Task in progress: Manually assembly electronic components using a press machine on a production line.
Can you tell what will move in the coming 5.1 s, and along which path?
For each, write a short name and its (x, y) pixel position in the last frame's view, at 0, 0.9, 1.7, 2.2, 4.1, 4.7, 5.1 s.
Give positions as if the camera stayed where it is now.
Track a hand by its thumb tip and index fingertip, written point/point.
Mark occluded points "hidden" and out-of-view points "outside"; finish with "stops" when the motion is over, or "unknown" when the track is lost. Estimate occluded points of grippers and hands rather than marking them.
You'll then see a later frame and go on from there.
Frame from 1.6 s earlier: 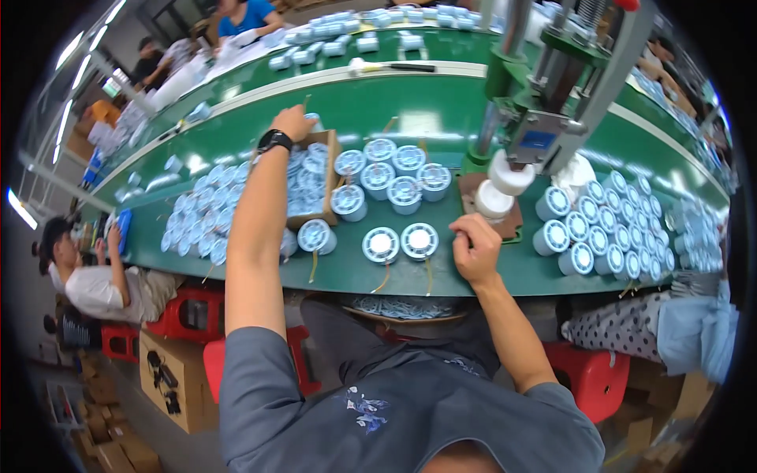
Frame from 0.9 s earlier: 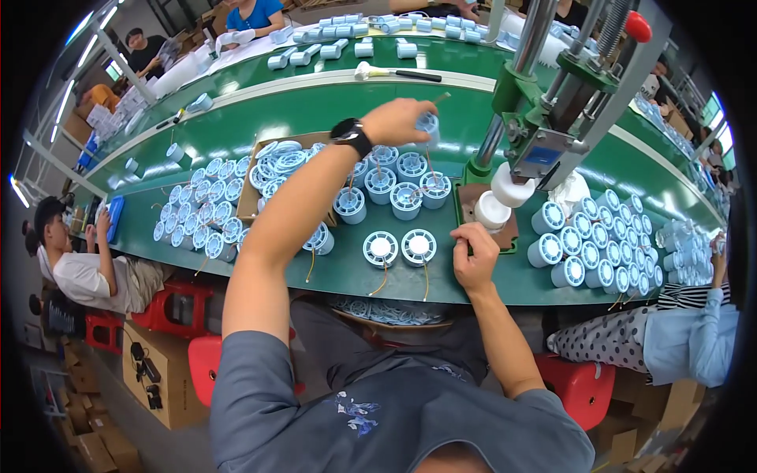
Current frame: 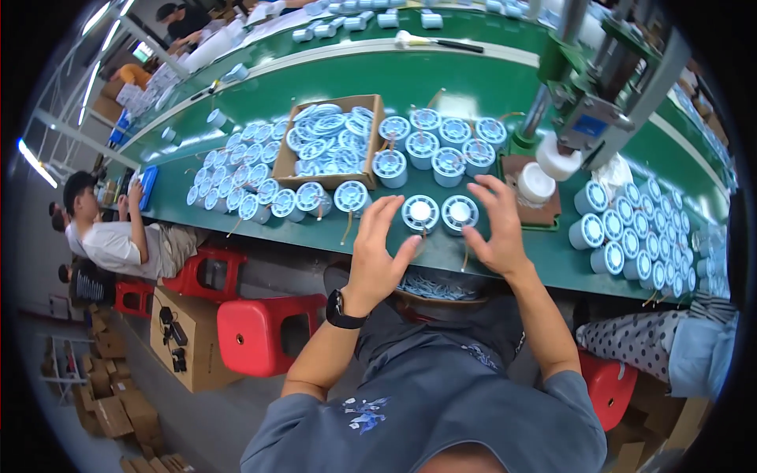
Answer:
light blue spoked plastic ring: hidden (298, 242) (373, 243) (386, 230) (399, 243) (419, 214) (421, 212)
light blue spoked plastic ring: hidden hidden (499, 256) (506, 245) (524, 255) (507, 248) (505, 248)
left hand: (405, 225)/(398, 198) (282, 240)/(277, 226) (367, 238)/(368, 224) (386, 244)/(377, 221) (398, 263)/(391, 226) (427, 232)/(417, 187) (427, 229)/(416, 187)
right hand: (470, 219)/(471, 190) (346, 139)/(345, 137) (503, 271)/(507, 267) (509, 267)/(513, 245) (516, 270)/(526, 243) (499, 265)/(509, 238) (497, 265)/(506, 239)

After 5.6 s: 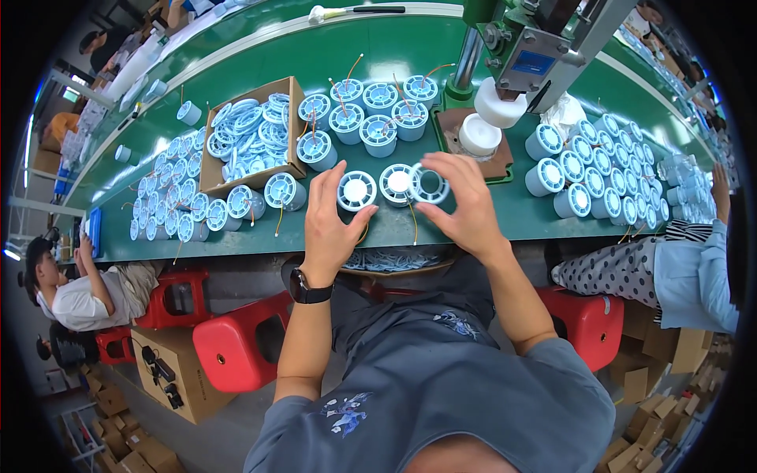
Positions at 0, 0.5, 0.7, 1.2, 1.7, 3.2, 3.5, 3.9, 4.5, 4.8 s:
light blue cylindrical housing with wire: (352, 190) (346, 191) (367, 190) (357, 182) (348, 188) stops
light blue cylindrical housing with wire: (397, 184) (385, 182) (403, 184) (407, 184) (404, 183) (421, 188) (427, 189) stops
light blue spoked plastic ring: (353, 188) (347, 190) (370, 187) (358, 179) (346, 185) stops
light blue spoked plastic ring: (429, 183) (388, 180) (411, 178) (415, 176) (412, 173) (415, 186) (421, 187) (429, 184) stops
right hand: (423, 208)/(427, 163) (397, 203)/(376, 152) (419, 203)/(398, 155) (419, 194)/(412, 151) (417, 193)/(406, 153) (423, 209)/(429, 165) (430, 210)/(433, 167) (438, 196)/(436, 166) (437, 204)/(437, 164) (436, 212)/(442, 160)

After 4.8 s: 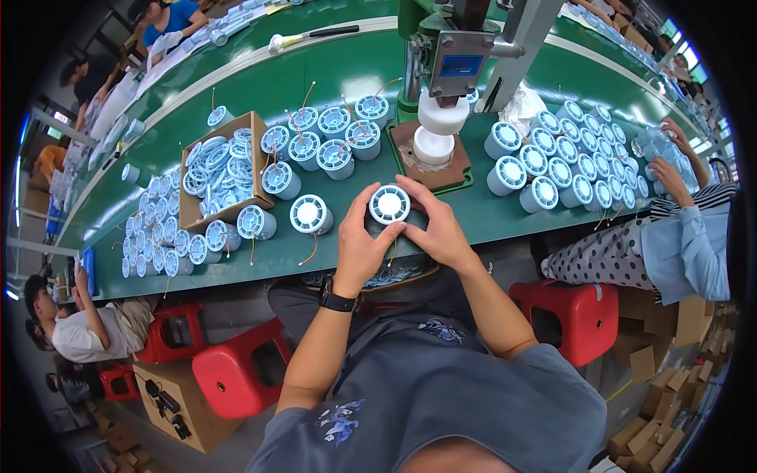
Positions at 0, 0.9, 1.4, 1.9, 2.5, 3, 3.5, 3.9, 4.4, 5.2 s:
light blue cylindrical housing with wire: (389, 206) (421, 134) (440, 129) (447, 125) (434, 139) (421, 141) (425, 140) (429, 144) (442, 134) (479, 209)
light blue spoked plastic ring: (389, 203) (421, 130) hidden hidden hidden hidden hidden hidden (442, 133) (485, 206)
light blue cylindrical housing with wire: (220, 117) (220, 117) (220, 117) (220, 117) (220, 117) (220, 117) (220, 117) (220, 117) (220, 117) (308, 45)
press lever with red knob: hidden hidden hidden hidden (599, 47) (586, 230) (647, 183) hidden hidden hidden
left hand: (399, 225)/(377, 188) (435, 151)/(412, 114) (461, 146)/(438, 104) (462, 147)/(436, 101) (446, 156)/(401, 107) (431, 155)/(394, 108) (434, 154)/(399, 107) (443, 154)/(403, 107) (431, 161)/(400, 112) (302, 59)/(279, 46)
right hand: (399, 227)/(398, 176) (454, 209)/(457, 180) (596, 29)/(605, 1) unknown

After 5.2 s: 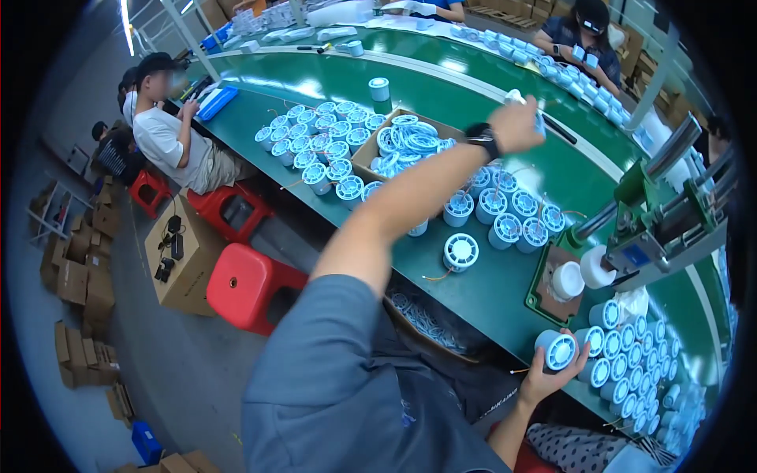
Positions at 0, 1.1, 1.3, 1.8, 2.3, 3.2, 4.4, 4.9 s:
light blue cylindrical housing with wire: (460, 252) (460, 252) (460, 252) (460, 252) (460, 252) (579, 279) (566, 277) (580, 287)
light blue cylindrical housing with wire: (556, 350) (492, 336) (537, 350) (672, 397) hidden hidden hidden hidden
light blue spoked plastic ring: (460, 250) (460, 250) (460, 250) (460, 250) (460, 250) (581, 275) hidden hidden
light blue spoked plastic ring: (561, 351) (493, 336) (540, 351) hidden hidden hidden hidden hidden
light blue cylindrical housing with wire: (378, 89) (378, 89) (378, 89) (378, 89) (378, 89) (378, 89) (378, 89) (416, 94)
left hand: (537, 138)/(529, 112) (262, 141)/(259, 129) (235, 143)/(232, 134) (293, 188)/(293, 172) (446, 269)/(437, 221) (577, 291)/(579, 257) (561, 290)/(571, 237) (498, 121)/(500, 100)
right hand: (542, 350)/(587, 341) (472, 336)/(512, 319) (519, 350)/(561, 342) (673, 390)/(682, 389) (679, 389)/(688, 384) (677, 315)/(688, 305) (602, 392)/(604, 388) (626, 312)/(658, 292)

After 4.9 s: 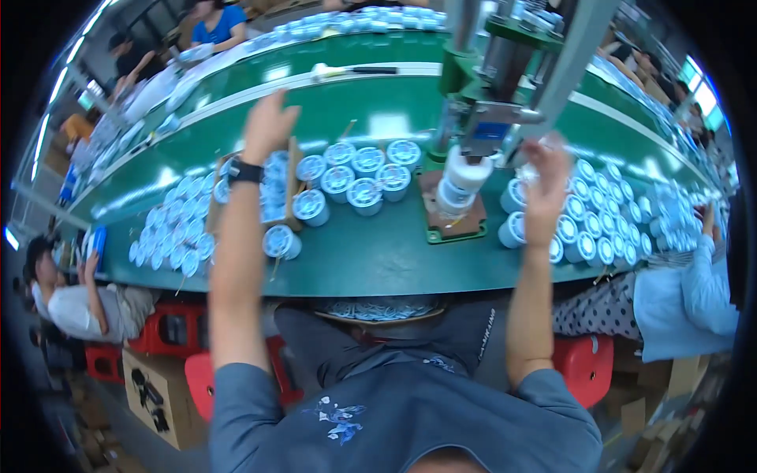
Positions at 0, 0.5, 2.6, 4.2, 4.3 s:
light blue cylindrical housing with wire: (240, 129) (258, 117) (359, 267) (384, 298) (384, 298)
left hand: (295, 109)/(286, 89) (263, 117)/(251, 102) (372, 287)/(353, 242) (365, 319)/(366, 274) (364, 319)/(365, 273)
right hand: (521, 179)/(541, 139) (436, 206)/(482, 167) (642, 187)/(642, 173) (378, 323)/(372, 276) (378, 323)/(372, 276)

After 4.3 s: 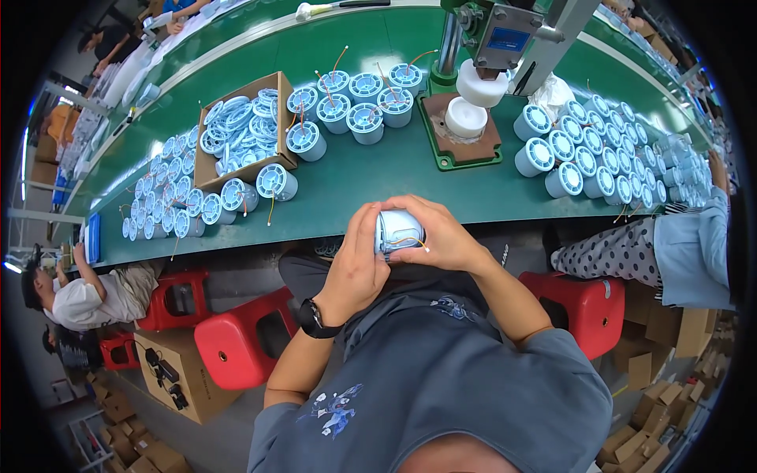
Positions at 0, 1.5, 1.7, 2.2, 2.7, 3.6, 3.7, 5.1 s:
light blue cylindrical housing with wire: (399, 232) (376, 166) (379, 165) (380, 166) (383, 165) (391, 163) stops
left hand: (378, 256)/(377, 204) (379, 191)/(374, 129) (386, 189)/(384, 129) (393, 189)/(384, 137) (393, 189)/(378, 138) (390, 183)/(382, 141) (390, 184)/(383, 142) (385, 176)/(379, 138)
right hand: (393, 260)/(385, 207) (405, 182)/(393, 133) (435, 183)/(418, 134) (412, 192)/(399, 149) (400, 180)/(394, 140) (399, 176)/(395, 143) (398, 178)/(393, 146) (401, 171)/(384, 149)

